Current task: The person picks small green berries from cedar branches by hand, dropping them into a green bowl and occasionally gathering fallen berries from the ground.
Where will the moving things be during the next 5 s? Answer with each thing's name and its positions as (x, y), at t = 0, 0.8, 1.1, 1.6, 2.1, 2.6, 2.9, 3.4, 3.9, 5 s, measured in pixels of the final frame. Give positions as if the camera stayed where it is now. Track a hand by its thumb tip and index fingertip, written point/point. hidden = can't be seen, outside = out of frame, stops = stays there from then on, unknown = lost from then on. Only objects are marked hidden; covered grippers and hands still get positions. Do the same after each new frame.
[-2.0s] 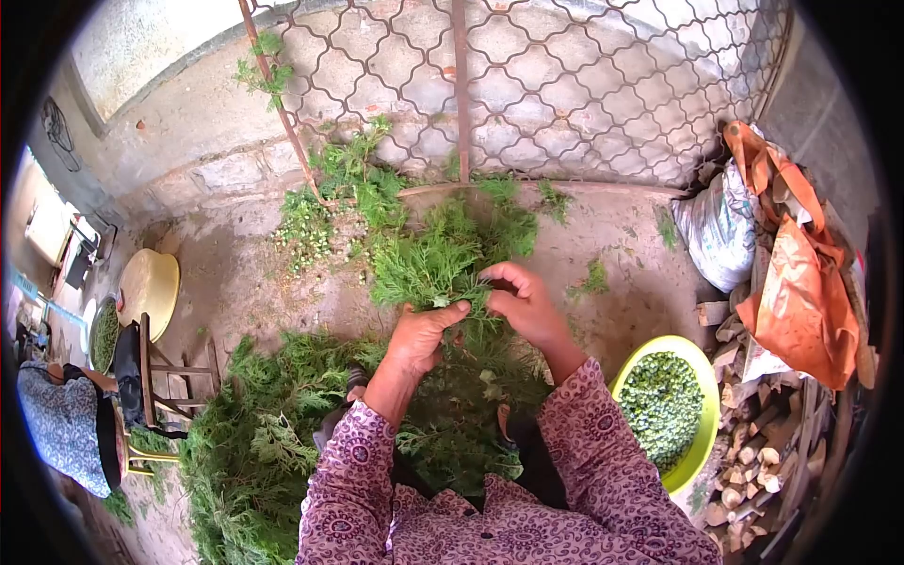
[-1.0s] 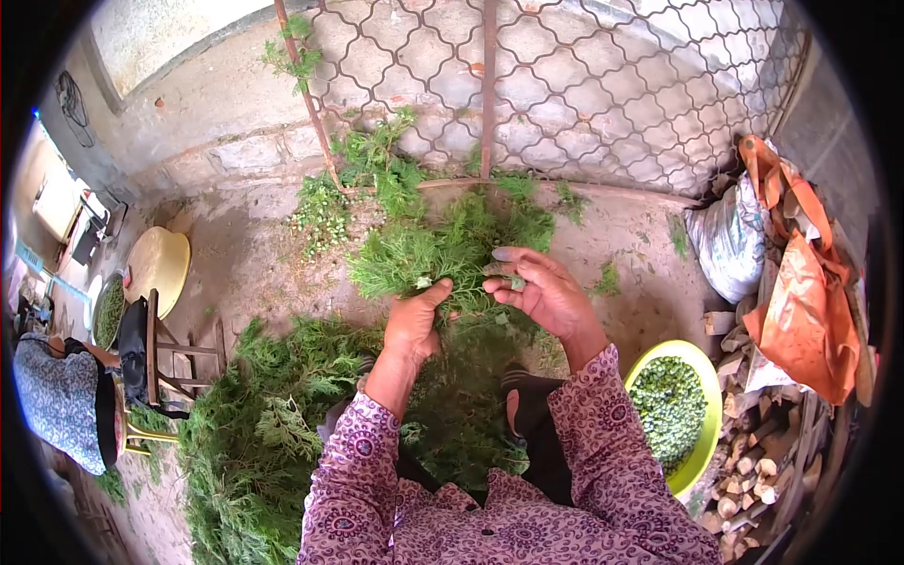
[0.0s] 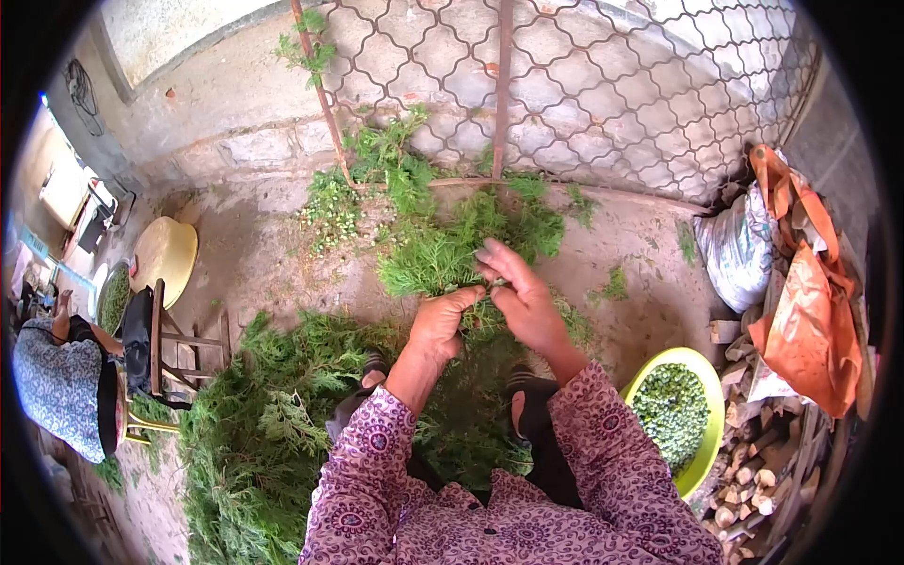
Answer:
green cedar branch: (432, 264) (457, 283) (458, 284) (438, 274) (411, 284) (403, 283) (442, 260) (412, 337) (461, 321) (440, 324)
handful of small green berries: hidden hidden hidden hidden hidden hidden hidden hidden (534, 284) (514, 299)
left hand: (480, 289)/(481, 285) (499, 329)/(492, 307) (488, 324)/(487, 304) (460, 302)/(459, 297) (391, 267)/(401, 272) (412, 277)/(416, 273) (414, 272)/(381, 250) (479, 326)/(479, 298) (472, 311)/(472, 312) (441, 300)/(445, 304)
right hand: (500, 288)/(492, 243) (476, 315)/(480, 303) (473, 318)/(472, 305) (506, 285)/(492, 283) (543, 264)/(534, 256) (476, 315)/(486, 294) (493, 304)/(507, 303) (483, 312)/(493, 307) (540, 269)/(529, 261) (518, 288)/(502, 294)

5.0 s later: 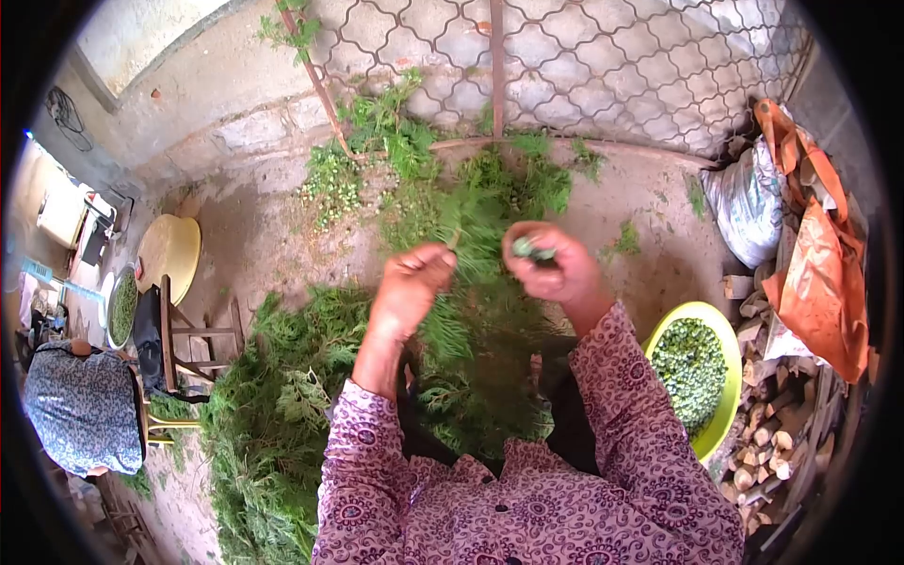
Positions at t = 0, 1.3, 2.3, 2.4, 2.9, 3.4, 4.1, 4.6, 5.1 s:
green cedar branch: (452, 282) (368, 321) (541, 209) (534, 202) (253, 393) hidden hidden hidden hidden
small cedar sprig with berries: hidden hidden hidden hidden hidden hidden hidden (501, 278) (532, 267)
left hand: (451, 256)/(456, 261) (359, 267)/(363, 259) (439, 254)/(435, 244) (468, 290)/(461, 280) (488, 338)/(488, 328) (487, 324)/(474, 309) (489, 329)/(482, 311) (473, 346)/(472, 321) (499, 314)/(495, 289)
right hand: (532, 238)/(515, 246) (500, 253)/(496, 256) (536, 213)/(524, 203) (536, 203)/(520, 197) (333, 347)/(332, 333) (708, 344)/(713, 348) (535, 288)/(543, 279) (505, 281)/(512, 277) (538, 263)/(536, 270)

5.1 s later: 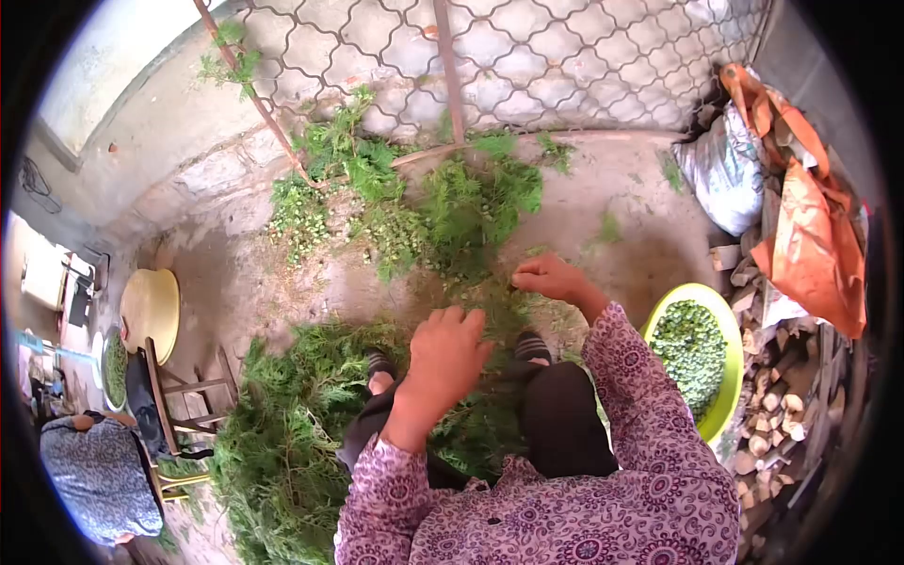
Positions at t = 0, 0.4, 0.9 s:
small cedar sprig with berries: (511, 287) (489, 310) (451, 272)
left hand: (482, 349)/(474, 324) (485, 323)/(478, 286) (456, 292)/(471, 287)
right hand: (516, 282)/(517, 288) (512, 296)/(487, 302) (510, 264)/(493, 249)

